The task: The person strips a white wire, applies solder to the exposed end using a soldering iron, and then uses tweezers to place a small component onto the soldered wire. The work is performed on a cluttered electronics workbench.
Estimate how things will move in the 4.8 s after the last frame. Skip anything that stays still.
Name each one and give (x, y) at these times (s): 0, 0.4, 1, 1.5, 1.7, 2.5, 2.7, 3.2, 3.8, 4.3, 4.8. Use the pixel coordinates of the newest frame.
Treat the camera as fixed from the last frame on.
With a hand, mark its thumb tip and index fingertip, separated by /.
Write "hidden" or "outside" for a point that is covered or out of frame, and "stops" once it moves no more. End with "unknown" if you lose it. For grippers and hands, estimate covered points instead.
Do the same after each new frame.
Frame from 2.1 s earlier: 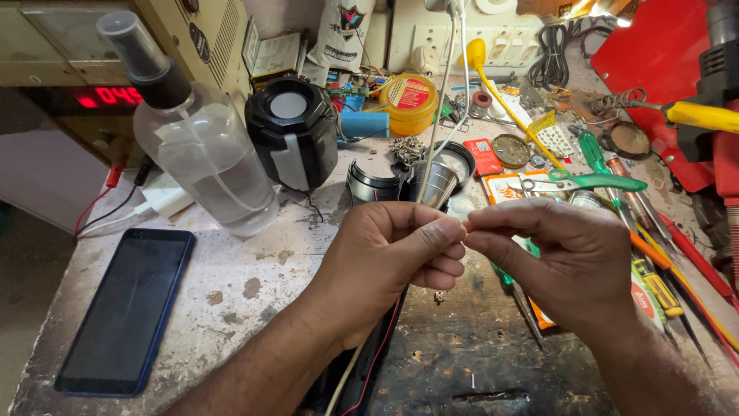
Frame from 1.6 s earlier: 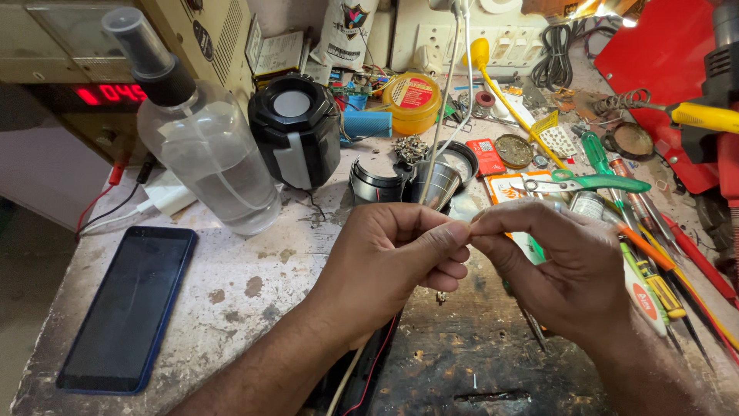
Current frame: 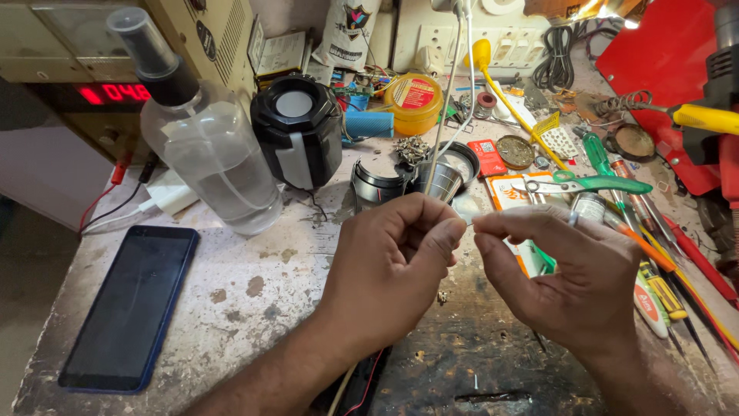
tiny metal connector: (469, 225) (472, 227) (474, 229) (471, 228) (470, 228) (474, 231) (475, 234) hidden hidden (477, 240) hidden
left hand: (457, 225)/(456, 237) (461, 237)/(455, 232) (460, 238)/(454, 241) (451, 218)/(443, 223) (459, 233)/(452, 240) (463, 235)/(458, 239) (467, 241)/(459, 236) (456, 227)/(450, 233) (463, 220)/(466, 234) (468, 241)/(466, 253) (472, 246)/(461, 247)
right hand: (486, 235)/(490, 219) (493, 228)/(470, 240) (482, 238)/(492, 228) (472, 240)/(480, 212) (479, 237)/(489, 223) (479, 238)/(491, 226) (489, 241)/(491, 239) (484, 247)/(488, 217) (496, 239)/(498, 226) (484, 254)/(491, 232) (490, 248)/(497, 246)

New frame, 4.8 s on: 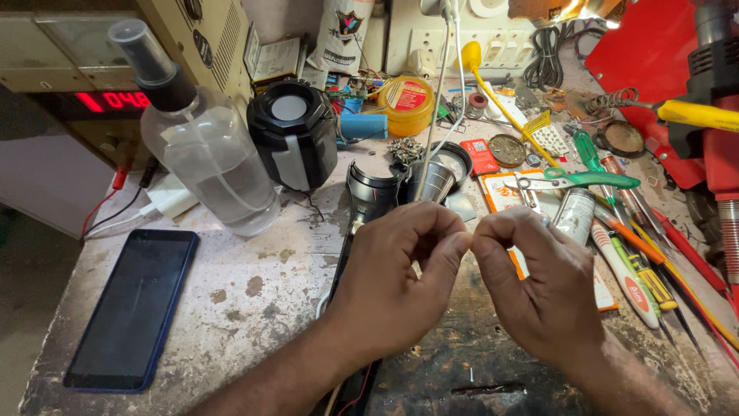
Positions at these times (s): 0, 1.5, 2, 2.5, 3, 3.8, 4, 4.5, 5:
left hand: (464, 242)/(453, 243) (462, 243)/(457, 230) (459, 232)/(457, 240) (456, 232)/(453, 239) (461, 235)/(461, 227) (454, 234)/(445, 231) (456, 230)/(445, 223) (458, 227)/(454, 237) (453, 223)/(448, 229)
right hand: (481, 244)/(488, 242) (493, 227)/(480, 249) (474, 240)/(484, 228) (478, 241)/(487, 222) (488, 231)/(475, 241) (472, 245)/(475, 237) (479, 236)/(468, 244) (472, 238)/(484, 226) (495, 234)/(481, 232)

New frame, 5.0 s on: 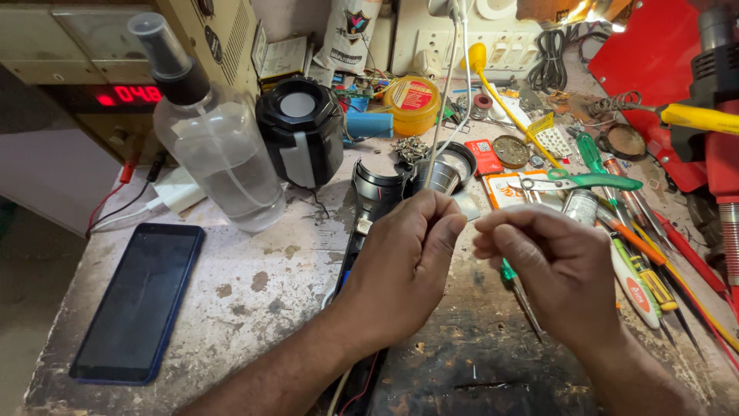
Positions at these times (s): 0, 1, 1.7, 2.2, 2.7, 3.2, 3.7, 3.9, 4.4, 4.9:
small round tin of solder flux: (510, 151) (510, 151) (515, 143) (472, 221) (465, 242) (471, 247) (475, 251) (473, 253) stops
left hand: (457, 219)/(452, 225) (462, 239)/(459, 232) (452, 231)/(447, 231) (437, 215)/(434, 206) (444, 222)/(435, 222) (443, 239)/(443, 219) (450, 237)/(448, 220) (451, 238)/(449, 221) (450, 239)/(449, 222) (451, 230)/(447, 221)
right hand: (499, 232)/(484, 229) (482, 238)/(469, 246) (517, 165)/(496, 119) (470, 239)/(495, 156) (489, 251)/(485, 180) (516, 223)/(469, 191) (519, 224)/(482, 203) (515, 224)/(481, 201) (517, 227)/(481, 205) (503, 237)/(481, 202)

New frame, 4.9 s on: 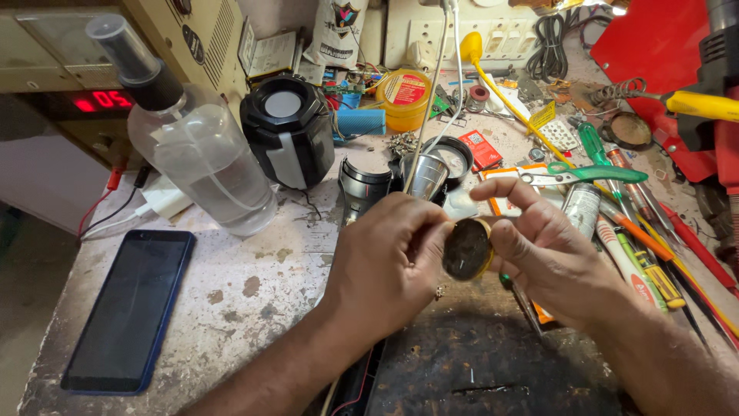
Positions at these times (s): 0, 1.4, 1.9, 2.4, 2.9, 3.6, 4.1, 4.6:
small round tin of solder flux: (466, 250) (485, 210) stops
yellow-handled soldering iron: (681, 102) (738, 165) (635, 241) (659, 291) (653, 287) (650, 285) (650, 282) (667, 286)
opened black flashlight with silver reflector: (425, 177) (385, 170) stops
left hand: (447, 230)/(442, 221) (442, 260)/(437, 256) (435, 240)/(433, 243) stops
right hand: (501, 237)/(479, 200) outside (606, 256)/(621, 223) (677, 301)/(673, 290) (683, 296)/(661, 301) (681, 296)/(661, 304) (680, 287)/(656, 301) (705, 297)/(677, 301)

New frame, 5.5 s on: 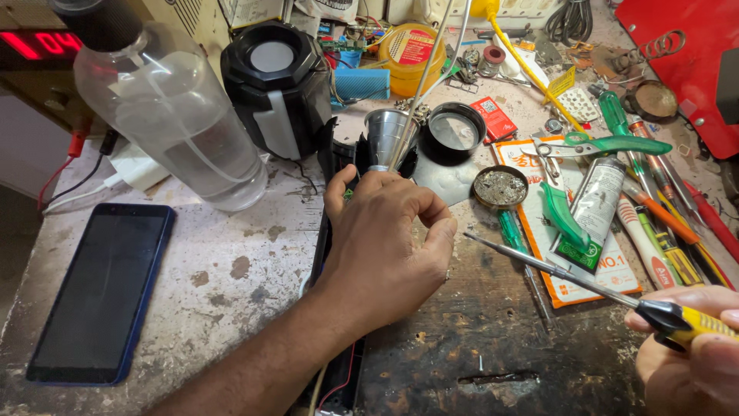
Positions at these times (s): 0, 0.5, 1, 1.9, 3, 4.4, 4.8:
tiny metal connector: hidden hidden hidden (532, 271) hidden (513, 232) (522, 230)
yellow-handled soldering iron: (691, 327) (680, 319) (722, 307) (633, 238) (586, 226) (638, 203) (650, 204)
left hand: (446, 227)/(442, 234) (447, 229)/(442, 236) (454, 230)/(447, 234) (519, 278)/(520, 262) (489, 229)/(490, 225) (498, 226)/(506, 229) (507, 233)/(509, 228)
right hand: (714, 328)/(702, 326) (711, 339)/(710, 322) (701, 308)/(729, 298) (547, 281)/(625, 257) (518, 268)/(564, 228) (521, 255)/(615, 213) (524, 259)/(621, 217)

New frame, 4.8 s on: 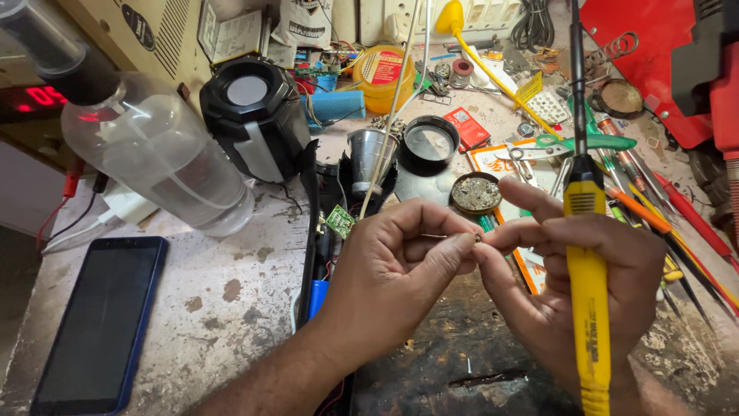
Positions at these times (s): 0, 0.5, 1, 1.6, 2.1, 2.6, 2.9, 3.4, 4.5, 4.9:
tiny metal connector: (478, 238) (484, 243) (479, 244) (483, 249) (489, 252) (489, 255) (494, 250) (494, 245) (482, 249) (476, 246)
yellow-handled soldering iron: (584, 206) (602, 224) (598, 223) (610, 204) (567, 205) (562, 200) (571, 196) (573, 194) (547, 200) (539, 199)
left hand: (464, 242)/(468, 237) (469, 248)/(473, 243) (470, 249)/(469, 247) (469, 256)/(465, 252) (462, 267)/(473, 257) (462, 266)/(478, 249) (482, 266)/(485, 248) (484, 260)/(480, 244) (468, 251)/(472, 240) (465, 249)/(468, 232)
right hand: (484, 265)/(560, 219) (488, 265)/(563, 231) (486, 265)/(565, 233) (521, 252)/(594, 209) (508, 256)/(562, 211) (503, 260)/(563, 207) (509, 255)/(573, 203) (508, 252)/(574, 201) (496, 259)/(543, 209) (494, 259)/(533, 211)

